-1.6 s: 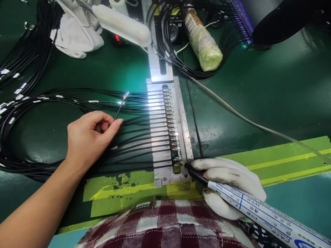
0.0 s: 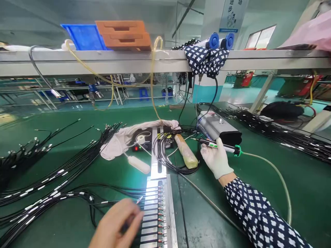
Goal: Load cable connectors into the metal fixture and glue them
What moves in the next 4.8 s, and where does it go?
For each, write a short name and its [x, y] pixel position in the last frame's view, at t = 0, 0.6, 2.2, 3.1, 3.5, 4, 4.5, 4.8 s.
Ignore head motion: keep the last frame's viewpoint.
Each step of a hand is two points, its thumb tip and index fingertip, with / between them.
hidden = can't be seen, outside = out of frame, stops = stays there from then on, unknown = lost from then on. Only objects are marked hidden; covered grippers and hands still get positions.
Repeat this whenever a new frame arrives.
glue dispenser syringe: [221, 147] [276, 150] [197, 167] stops
plastic-wrapped brown sleeve: [186, 152] [191, 173] [192, 196] stops
single black cable with metal connector: [138, 203] hidden [54, 230] [64, 234] [77, 219] [81, 228] [82, 230] [80, 230]
white cloth: [119, 141] [119, 141] [119, 141] [119, 157] [119, 167] [117, 168] [117, 168] [119, 167]
left hand: [152, 206]/[150, 214] [173, 194]/[179, 169] [65, 201]/[77, 202] [75, 218]/[82, 219] [86, 209]/[87, 215] [97, 210]/[90, 215] [102, 212]/[93, 215] [95, 203]/[91, 210]
right hand: [217, 136]/[210, 140] [277, 136]/[261, 141] [92, 190]/[94, 190] unknown

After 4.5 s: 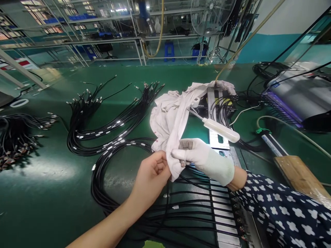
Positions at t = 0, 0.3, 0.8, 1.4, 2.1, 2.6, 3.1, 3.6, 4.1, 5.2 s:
single black cable with metal connector: [169, 179] [165, 178] [181, 190] [245, 235] [256, 245] [254, 243] outside outside [257, 244] [262, 239]
white cloth: [171, 127] [171, 127] [172, 114] stops
left hand: [183, 168]/[173, 168] [172, 158]/[167, 162] [188, 195]/[188, 196] [231, 247]/[257, 236] outside outside/[265, 240] outside outside outside outside
right hand: [169, 154]/[172, 156] [175, 149]/[177, 149] [181, 142]/[175, 146] [264, 220]/[261, 242] [270, 226]/outside [270, 231]/[260, 247] [272, 232]/outside [267, 234]/outside [265, 230]/outside [276, 236]/outside

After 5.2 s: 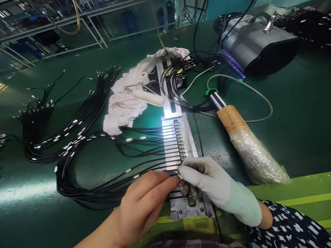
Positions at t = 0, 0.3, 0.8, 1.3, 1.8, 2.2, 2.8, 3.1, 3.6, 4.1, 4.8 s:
single black cable with metal connector: [177, 178] [176, 179] [173, 182] [173, 184] [168, 186] [167, 185] [169, 183] [178, 178] [171, 182] [165, 182] [167, 183]
left hand: [162, 192]/[179, 183] [162, 193]/[177, 183] [162, 193]/[173, 188] [162, 200]/[175, 191] [170, 190]/[173, 185] [173, 186]/[176, 184] [173, 187]/[175, 181] [164, 196]/[178, 183] [170, 187]/[174, 183] [171, 186]/[169, 178] [169, 186]/[171, 184]
right hand: [177, 171]/[184, 185] [176, 173]/[184, 186] [177, 177]/[185, 188] [178, 179]/[187, 190] [178, 179]/[187, 190] [180, 175]/[185, 185] [179, 172]/[190, 186] stops

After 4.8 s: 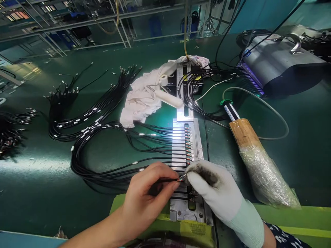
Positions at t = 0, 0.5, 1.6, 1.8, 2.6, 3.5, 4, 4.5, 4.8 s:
single black cable with metal connector: [174, 180] [177, 180] [182, 181] [181, 180] [166, 175] [64, 140] [118, 131] stops
coiled bundle of black cables: [191, 93] [191, 93] [191, 93] [191, 93] [191, 93] [191, 93] [191, 93] [192, 92] [220, 64]
left hand: [175, 183]/[178, 182] [167, 185]/[175, 183] [162, 185]/[180, 178] [160, 186]/[181, 182] [158, 162]/[166, 150] [68, 138]/[75, 140] unknown
right hand: [186, 172]/[186, 180] [185, 174]/[188, 184] [183, 179]/[186, 191] [182, 176]/[188, 189] [184, 173]/[187, 185] [159, 129]/[162, 129] [202, 82]/[203, 82] [195, 106]/[198, 106] [217, 80]/[215, 84]

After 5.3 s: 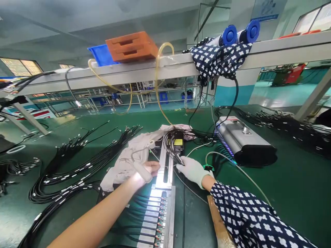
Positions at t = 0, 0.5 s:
coiled bundle of black cables: [173, 146] [193, 128]
right hand: [176, 158]/[178, 160] [185, 140]/[187, 139]

